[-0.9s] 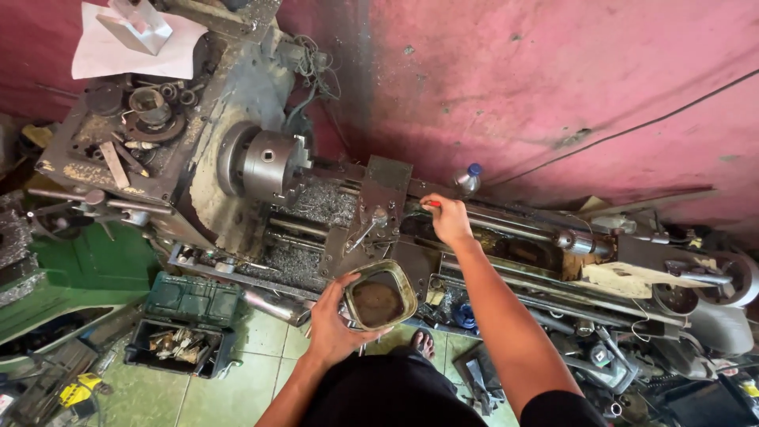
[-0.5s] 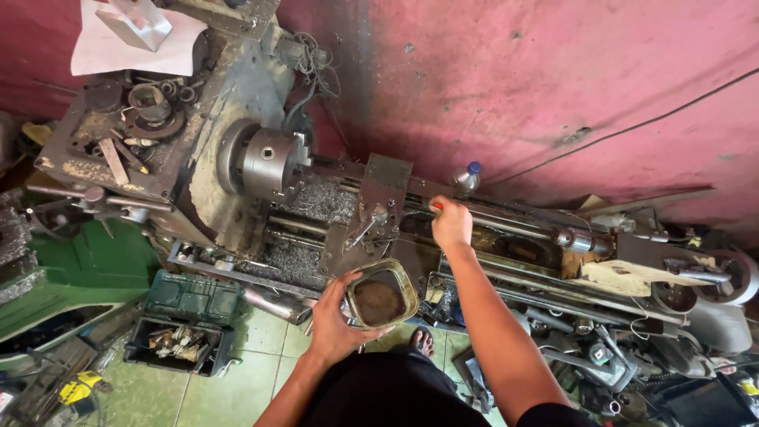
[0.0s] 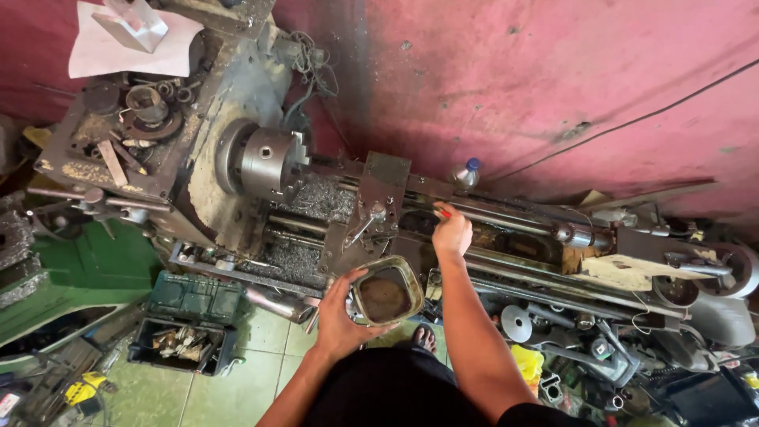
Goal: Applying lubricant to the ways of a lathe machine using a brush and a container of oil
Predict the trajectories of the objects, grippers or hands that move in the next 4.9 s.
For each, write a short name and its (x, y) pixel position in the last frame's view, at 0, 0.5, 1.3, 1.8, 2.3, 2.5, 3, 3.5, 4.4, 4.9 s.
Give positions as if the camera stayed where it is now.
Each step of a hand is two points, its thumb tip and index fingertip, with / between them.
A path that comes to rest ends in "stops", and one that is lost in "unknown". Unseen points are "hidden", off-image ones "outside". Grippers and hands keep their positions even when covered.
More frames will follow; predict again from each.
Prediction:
red-handled paintbrush: (440, 211) (440, 214) (445, 212) (439, 213) (452, 217) (441, 216) (455, 214) (435, 197) (464, 196) (442, 187)
right hand: (449, 225)/(435, 205) (437, 212)/(436, 207) (445, 217)/(444, 210) (434, 210)/(433, 203) (452, 221)/(454, 218) (438, 215)/(440, 211) (455, 209)/(455, 227) (436, 194)/(438, 205) (472, 191)/(470, 194) (447, 181)/(444, 187)

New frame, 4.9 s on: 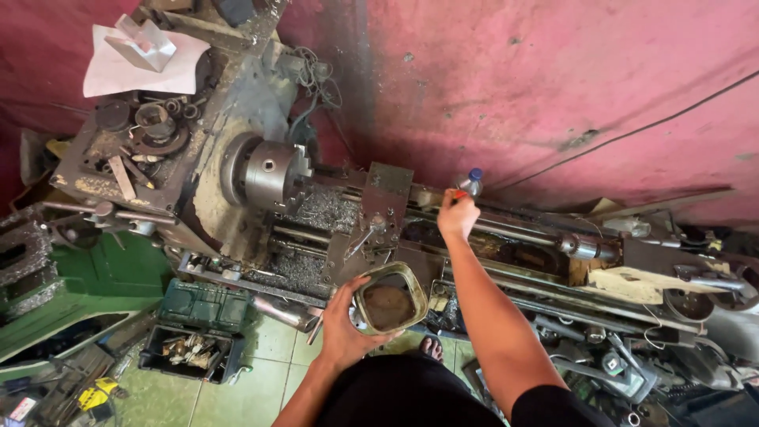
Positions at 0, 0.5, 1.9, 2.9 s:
square plastic oil container: (389, 299) (383, 299) (443, 292) (389, 312)
red-handled paintbrush: (446, 196) (455, 197) (466, 298) (469, 205)
left hand: (398, 333)/(366, 278) (391, 330)/(359, 278) (441, 326)/(421, 292) (394, 347)/(368, 311)
right hand: (451, 190)/(448, 195) (462, 191)/(459, 196) (461, 299)/(458, 299) (475, 200)/(476, 202)

